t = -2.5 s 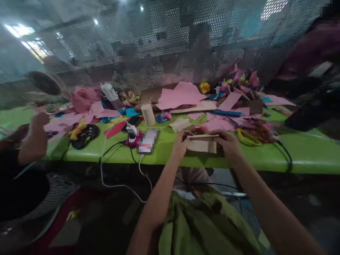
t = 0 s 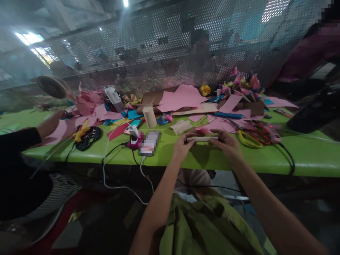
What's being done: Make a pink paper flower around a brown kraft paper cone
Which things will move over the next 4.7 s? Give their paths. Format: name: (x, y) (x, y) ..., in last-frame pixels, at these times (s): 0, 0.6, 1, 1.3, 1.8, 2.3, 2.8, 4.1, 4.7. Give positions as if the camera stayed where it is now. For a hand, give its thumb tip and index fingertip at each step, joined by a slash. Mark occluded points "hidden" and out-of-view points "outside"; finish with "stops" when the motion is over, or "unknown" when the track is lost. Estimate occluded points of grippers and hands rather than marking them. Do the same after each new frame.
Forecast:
brown kraft paper cone: (191, 133) (191, 132) (189, 132) (187, 131) (188, 131) (191, 141) (192, 142) stops
folded beige tissue piece: (202, 139) (214, 134) (215, 134) (217, 134) (217, 134) (212, 138) (200, 142) hidden hidden
left hand: (196, 140)/(195, 136) (192, 138)/(190, 128) (187, 137)/(186, 134) (188, 135)/(185, 132) (197, 137)/(193, 129) (200, 143)/(197, 139) (201, 147)/(197, 144) (201, 149)/(197, 140) (201, 150)/(194, 143)
right hand: (209, 140)/(210, 132) (217, 134)/(218, 133) (216, 135)/(219, 134) (217, 134)/(220, 133) (220, 134)/(223, 133) (212, 139)/(212, 138) (200, 143)/(193, 141) (192, 150)/(193, 148) (193, 149)/(195, 149)

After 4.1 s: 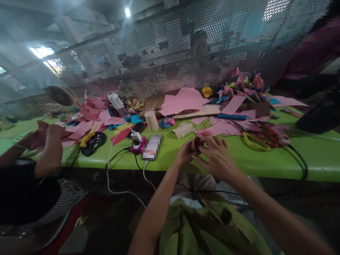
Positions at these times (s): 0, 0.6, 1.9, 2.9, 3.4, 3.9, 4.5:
brown kraft paper cone: (196, 145) (197, 145) (196, 145) (196, 145) (195, 144) (191, 142) (188, 146)
left hand: (204, 153)/(200, 143) (204, 153)/(197, 146) (204, 154)/(197, 146) (203, 153)/(196, 146) (202, 152)/(196, 145) (195, 145)/(189, 140) (188, 150)/(184, 142)
right hand: (195, 154)/(196, 152) (196, 153)/(198, 153) (195, 155)/(196, 152) (196, 154)/(194, 149) (196, 154)/(195, 151) (195, 145)/(192, 145) (181, 129)/(178, 131)

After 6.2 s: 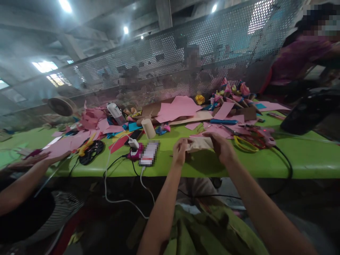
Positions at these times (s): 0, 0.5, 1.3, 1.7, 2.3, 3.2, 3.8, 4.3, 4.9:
crumpled beige tissue piece: (200, 145) (199, 140) (201, 140) (195, 142) (198, 142) (198, 142) (198, 142) (198, 141) (205, 139)
left hand: (188, 140)/(192, 143) (193, 142)/(190, 141) (197, 146)/(198, 138) (185, 139)/(186, 137) (190, 139)/(189, 140) (188, 140)/(186, 134) (188, 143)/(190, 139) (191, 141)/(188, 137) (196, 146)/(189, 135)
right hand: (209, 136)/(205, 136) (201, 140)/(207, 140) (208, 135)/(209, 132) (205, 137)/(204, 131) (205, 141)/(205, 138) (207, 140)/(201, 136) (204, 142)/(206, 139) (210, 136)/(205, 133) (205, 138)/(208, 137)

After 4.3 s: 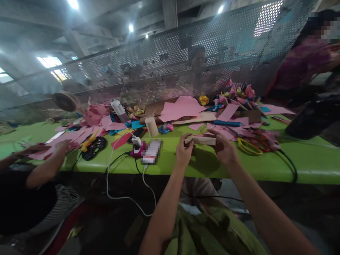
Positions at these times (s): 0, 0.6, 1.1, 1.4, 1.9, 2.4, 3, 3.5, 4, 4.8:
crumpled beige tissue piece: (202, 141) (209, 139) (210, 140) (210, 142) (207, 148) hidden hidden hidden hidden hidden
left hand: (194, 141)/(192, 136) (199, 146)/(192, 135) (189, 153)/(188, 144) (194, 148)/(190, 140) (195, 152)/(195, 143) (195, 153)/(195, 146) (195, 153)/(195, 147) (193, 150)/(193, 145) (194, 153)/(195, 146) (193, 155)/(194, 150)
right hand: (214, 137)/(209, 133) (209, 139)/(212, 138) (210, 138)/(213, 138) (209, 143)/(209, 141) (201, 149)/(198, 147) (199, 152)/(193, 151) (201, 146)/(198, 145) (196, 152)/(194, 146) (194, 155)/(193, 150) (195, 154)/(192, 153)

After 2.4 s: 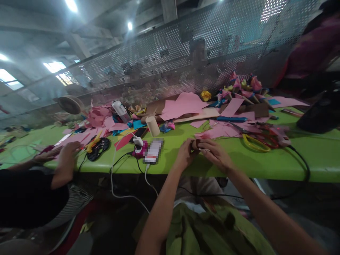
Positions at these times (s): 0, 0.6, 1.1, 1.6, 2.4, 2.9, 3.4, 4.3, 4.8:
right hand: (200, 151)/(195, 150) (203, 144)/(200, 144) (197, 151)/(195, 145) (196, 154)/(195, 148) (197, 153)/(194, 152) (196, 154)/(194, 153) (195, 154)/(193, 148) (194, 155)/(194, 155) (195, 154)/(195, 152)

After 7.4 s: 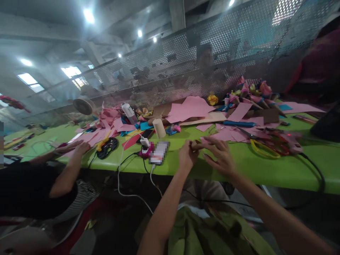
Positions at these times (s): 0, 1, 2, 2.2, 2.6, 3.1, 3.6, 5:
brown kraft paper cone: (195, 146) (183, 145) stops
beige tissue roll: (159, 128) (156, 126) (198, 147) (201, 154) (195, 154) (191, 148) (188, 141) (157, 125)
long beige tissue sheet: hidden hidden (213, 141) (223, 142) (220, 144) (216, 147) (214, 145) (222, 154)
left hand: (198, 150)/(194, 145) (163, 126)/(150, 124) (195, 138)/(201, 140) (195, 142)/(202, 145) (192, 141)/(200, 143) (195, 135)/(194, 136) (200, 135)/(188, 127) (162, 127)/(150, 122)
right hand: (203, 154)/(197, 148) (207, 151)/(201, 145) (210, 138)/(213, 138) (230, 129)/(232, 129) unknown

